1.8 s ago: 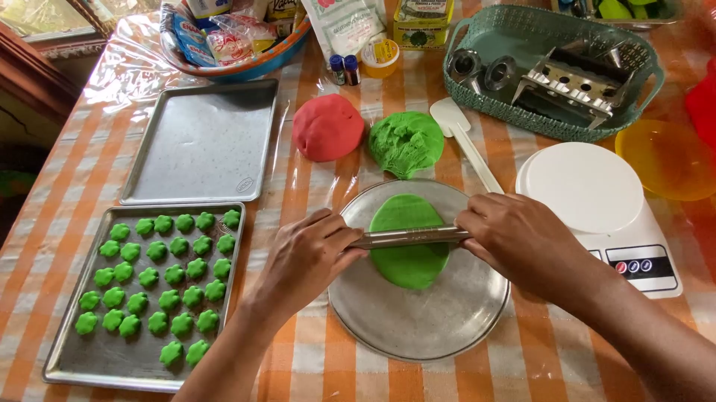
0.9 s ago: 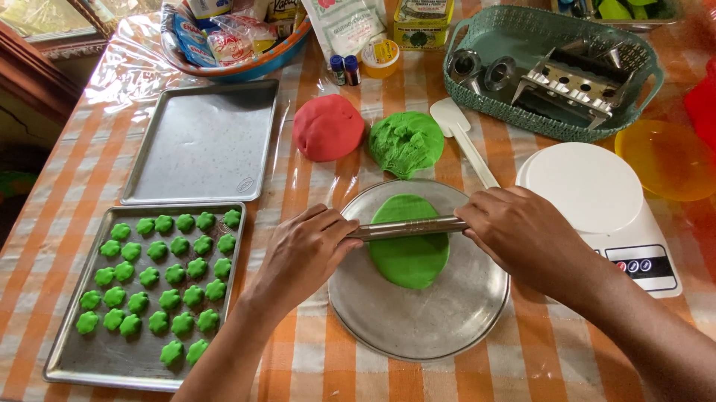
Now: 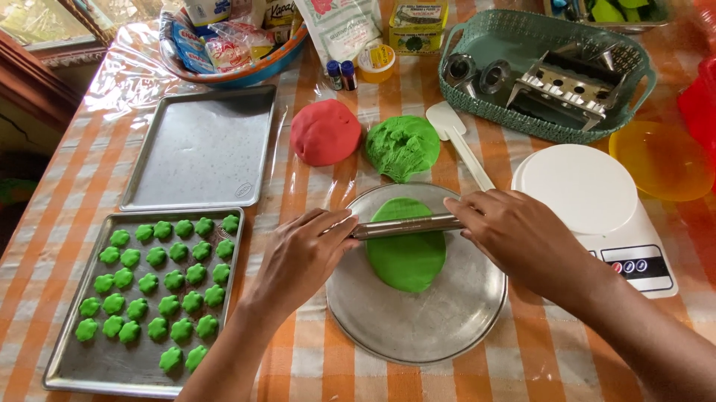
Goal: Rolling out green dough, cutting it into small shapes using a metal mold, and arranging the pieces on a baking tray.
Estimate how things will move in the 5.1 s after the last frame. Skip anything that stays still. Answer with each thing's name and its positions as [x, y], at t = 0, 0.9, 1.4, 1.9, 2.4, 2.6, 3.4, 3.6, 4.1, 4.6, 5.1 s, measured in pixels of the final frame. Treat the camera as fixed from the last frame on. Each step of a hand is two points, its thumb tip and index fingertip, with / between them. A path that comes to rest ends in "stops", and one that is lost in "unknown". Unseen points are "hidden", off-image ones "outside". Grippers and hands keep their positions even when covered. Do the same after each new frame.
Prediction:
steel rolling pin: [407, 226] [406, 216] [404, 212] [405, 207] [402, 201] [402, 201] [410, 273] [409, 270] [410, 273] [410, 281] [406, 265]
left hand: [352, 244]/[356, 222] [355, 235]/[362, 215] [361, 230]/[360, 212] [360, 225]/[364, 194] [345, 210]/[354, 193] [346, 212]/[359, 195] [361, 299]/[349, 271] [363, 293]/[352, 271] [363, 301]/[347, 270] [367, 309]/[344, 284] [360, 278]/[359, 264]
right hand: [478, 227]/[448, 201] [476, 220]/[461, 207] [477, 215]/[459, 204] [475, 213]/[452, 187] [472, 210]/[446, 183] [471, 209]/[442, 181] [486, 282]/[479, 278] [480, 281]/[468, 266] [483, 290]/[474, 267] [489, 296]/[481, 273] [476, 271]/[467, 258]

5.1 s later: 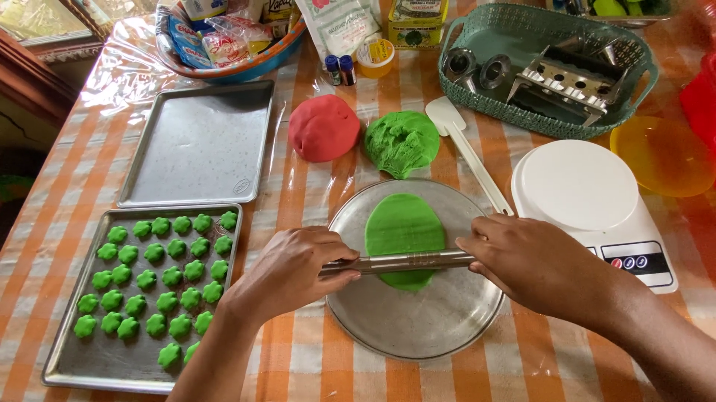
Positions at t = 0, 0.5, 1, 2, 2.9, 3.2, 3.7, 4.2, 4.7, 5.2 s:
steel rolling pin: [403, 262] [402, 258] [403, 254] [405, 241] [403, 231] [403, 231] [402, 226] [401, 216] [403, 210] [402, 207]
left hand: [357, 276]/[355, 262] [359, 274]/[353, 257] [362, 271]/[357, 250] [357, 263]/[352, 240] [358, 247]/[354, 232] [357, 251]/[350, 228] [354, 238]/[354, 220] [352, 226]/[357, 216] [351, 221]/[353, 207] [346, 218]/[351, 206]
right hand: [473, 268]/[464, 255] [472, 268]/[474, 257] [460, 265]/[461, 246] [466, 257]/[464, 235] [459, 241]/[459, 225] [459, 246]/[457, 224] [456, 237]/[454, 214] [450, 220]/[448, 205] [455, 217]/[452, 203] [458, 213]/[457, 202]

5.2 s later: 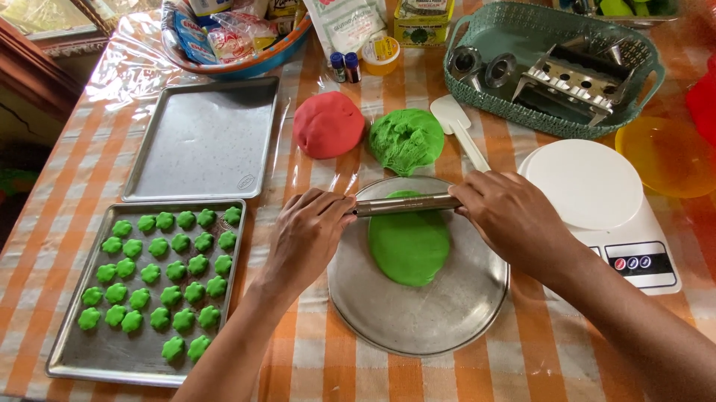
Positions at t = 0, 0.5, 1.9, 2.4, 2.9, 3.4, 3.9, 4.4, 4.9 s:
steel rolling pin: [406, 204] [406, 200] [403, 192] [405, 202] [407, 215] [408, 218] [410, 229] [413, 238] [415, 252]
left hand: [351, 215]/[355, 202] [345, 207]/[355, 196] [344, 204]/[352, 185] [347, 217]/[357, 194] [350, 225]/[360, 218] [350, 223]/[364, 210] [362, 234]/[369, 223] [364, 244]/[366, 237] [371, 266]/[363, 257]
right hand: [462, 211]/[461, 200] [470, 205]/[463, 188] [493, 205]/[461, 176] [470, 206]/[448, 186] [474, 220]/[461, 216] [460, 221]/[457, 207] [457, 233]/[456, 218] [456, 247]/[462, 233] [468, 270]/[470, 243]

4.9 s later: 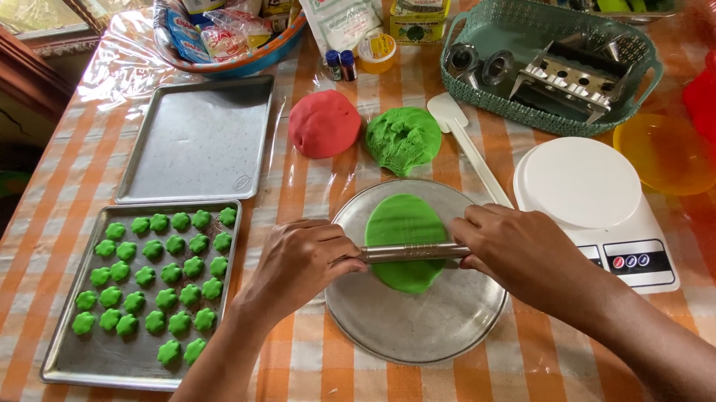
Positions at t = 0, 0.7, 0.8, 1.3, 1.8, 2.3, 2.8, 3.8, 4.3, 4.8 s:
steel rolling pin: [411, 252] [412, 263] [410, 265] [408, 270] [408, 279] [409, 282] [412, 293] [413, 261] [419, 193] outside
left hand: [367, 267]/[358, 259] [368, 274]/[361, 270] [368, 278]/[364, 256] [368, 285]/[363, 277] [369, 306]/[354, 280] [375, 305]/[360, 288] [375, 327]/[362, 286] [371, 257]/[361, 223] [365, 243]/[338, 245] [505, 217]/[505, 215]
right hand: [464, 269]/[467, 243] [467, 280]/[467, 256] [468, 284]/[467, 255] [466, 278]/[456, 263] [477, 301]/[475, 272] [463, 291]/[464, 278] [476, 310]/[467, 281] [450, 291]/[456, 275] [443, 242]/[452, 223] outside

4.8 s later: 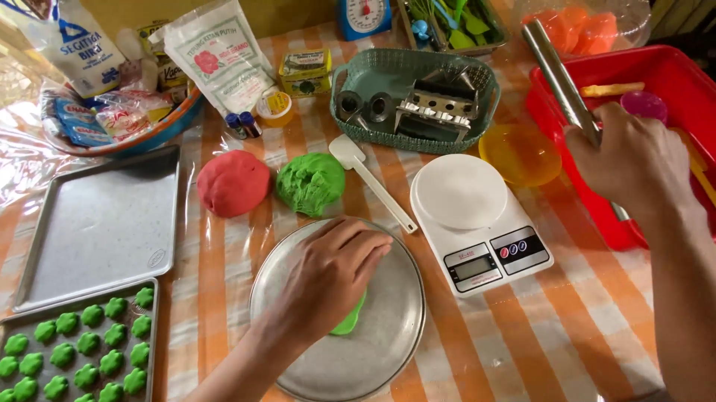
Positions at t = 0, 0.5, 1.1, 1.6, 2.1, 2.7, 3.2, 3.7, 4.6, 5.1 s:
steel rolling pin: [576, 112] [621, 202] hidden hidden hidden hidden hidden hidden hidden hidden
metal cookie mold with black handle: [442, 98] [442, 98] [436, 101] [402, 79] [333, 280] [322, 284] [325, 283] stops
left hand: [386, 245]/[387, 242] [444, 255]/[433, 260] [329, 256]/[328, 251] [312, 370]/[280, 256] [312, 367]/[280, 256] [312, 365]/[279, 257] [311, 363]/[279, 258] [311, 365]/[280, 258] [308, 367]/[282, 273] [308, 368]/[279, 274]
right hand: [569, 124]/[597, 134] [616, 182]/[597, 174] [441, 101]/[450, 82] [401, 84]/[407, 61] [315, 261]/[328, 268] [303, 264]/[315, 268] [306, 263]/[318, 268] [307, 262]/[318, 267] [307, 265]/[348, 280] [306, 266]/[349, 275]

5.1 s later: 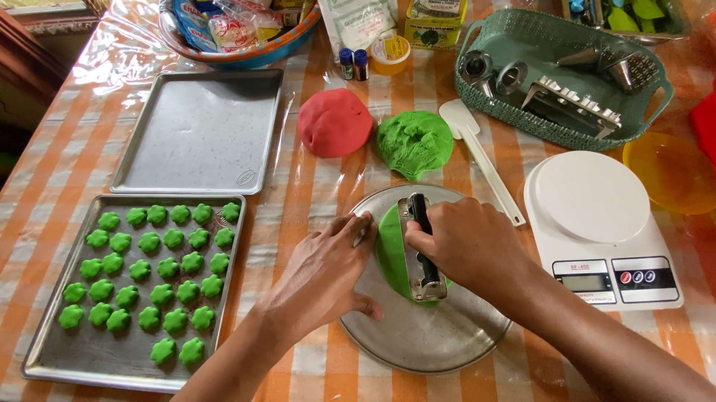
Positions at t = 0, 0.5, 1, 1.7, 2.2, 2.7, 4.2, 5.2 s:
right hand: [406, 226]/[447, 248] [411, 226]/[439, 236] [410, 225]/[439, 233] [409, 224]/[442, 242] [403, 219]/[431, 212] [422, 228]/[430, 196] [424, 233]/[428, 199] [424, 226]/[428, 194]

